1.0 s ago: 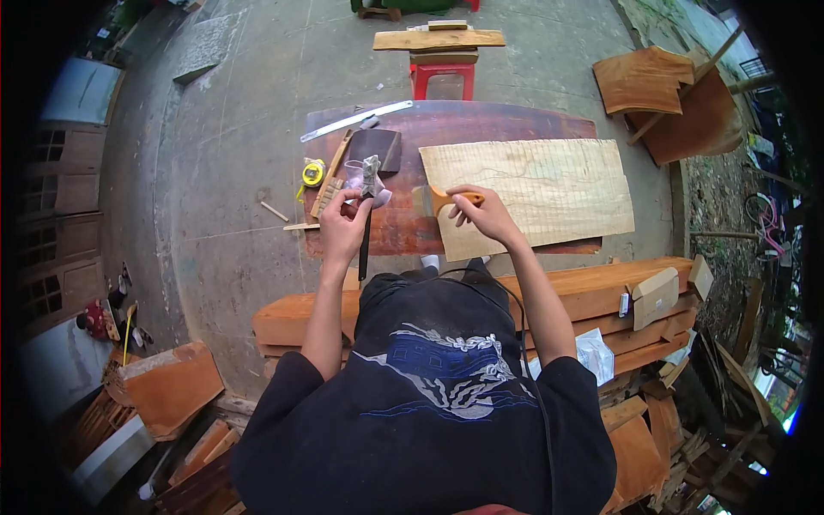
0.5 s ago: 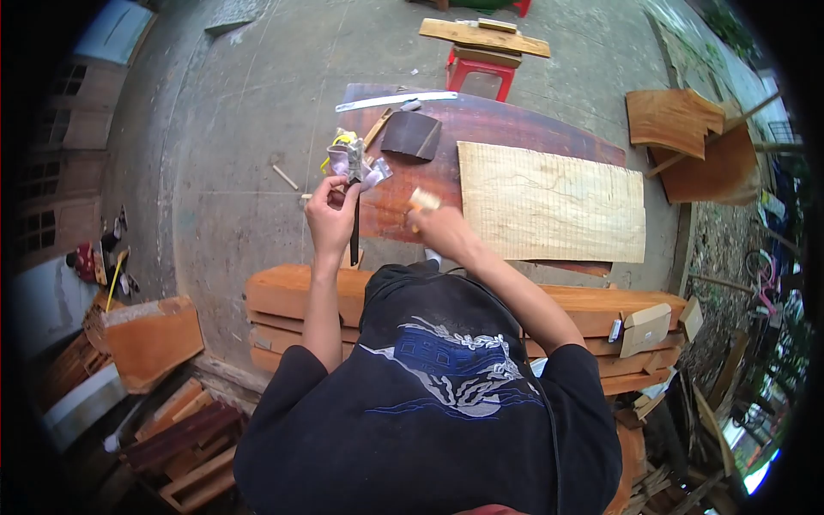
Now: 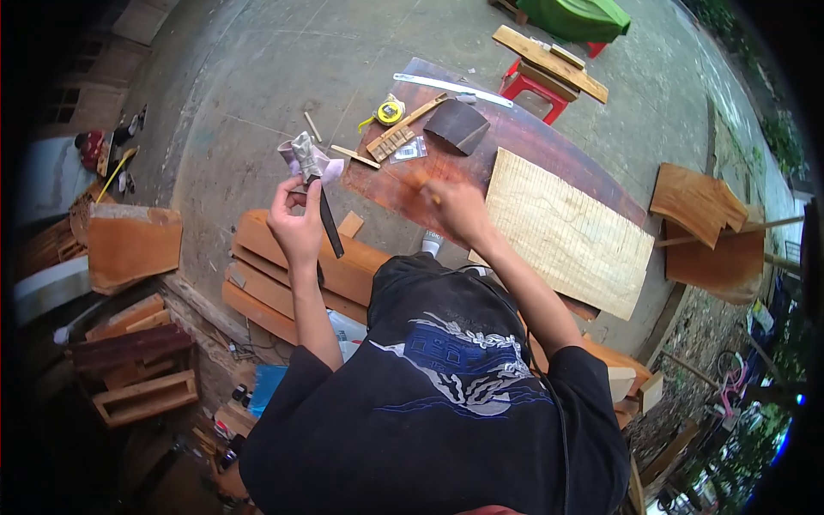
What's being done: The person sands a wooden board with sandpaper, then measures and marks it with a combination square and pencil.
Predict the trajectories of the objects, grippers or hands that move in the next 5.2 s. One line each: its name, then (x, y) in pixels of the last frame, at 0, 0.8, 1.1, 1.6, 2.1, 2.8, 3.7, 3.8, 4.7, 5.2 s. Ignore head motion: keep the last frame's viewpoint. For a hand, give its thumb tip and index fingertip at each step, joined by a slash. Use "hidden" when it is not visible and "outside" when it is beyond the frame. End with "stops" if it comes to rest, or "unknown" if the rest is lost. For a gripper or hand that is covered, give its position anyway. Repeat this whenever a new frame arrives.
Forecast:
orange-handled paintbrush: (429, 193) (446, 220) (457, 232) (464, 235) (419, 245) (396, 196) (457, 205) (403, 251) (414, 226) (457, 199)
metal file with wrapped handle: (319, 197) (325, 270) (346, 275) (369, 296) (349, 319) (328, 277) (345, 237) (354, 230) (353, 240) (372, 230)
folded pink sandpaper: (318, 165) (317, 241) (337, 246) (360, 271) (337, 298) (315, 252) (339, 206) (350, 199) (348, 208) (371, 197)
left hand: (317, 181)/(306, 178) (318, 259)/(309, 258) (340, 264)/(328, 263) (362, 287)/(353, 287) (342, 312)/(332, 309) (320, 269)/(311, 269) (342, 227)/(332, 224) (350, 220)/(340, 218) (348, 229)/(337, 224) (368, 220)/(357, 217)
right hand: (431, 199)/(430, 190) (442, 231)/(438, 223) (458, 241)/(456, 235) (459, 231)/(456, 222) (425, 236)/(420, 228) (402, 213)/(401, 205) (448, 224)/(452, 219) (430, 245)/(429, 240) (431, 225)/(429, 222) (459, 217)/(453, 210)

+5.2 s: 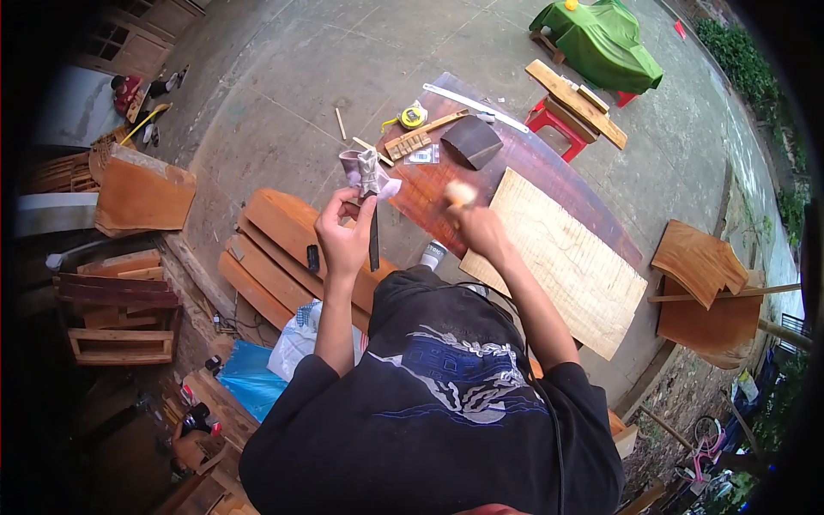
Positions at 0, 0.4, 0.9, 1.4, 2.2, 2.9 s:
orange-handled paintbrush: (457, 202) (433, 210) (464, 200) stops
metal file with wrapped handle: (372, 210) (365, 219) (435, 232) (480, 251) (466, 226) (483, 210)
folded pink sandpaper: (377, 178) (368, 187) (435, 200) (512, 234) (479, 188) (479, 188)
left hand: (371, 199)/(361, 195) (366, 209)/(357, 206) (437, 234)/(435, 225) (496, 259)/(501, 250) (468, 232)/(472, 226) (505, 255)/(512, 253)
right hand: (458, 223)/(453, 216) (444, 216)/(439, 208) (497, 208)/(497, 198) (537, 241)/(513, 236) (522, 210)/(517, 191) (521, 268)/(512, 277)

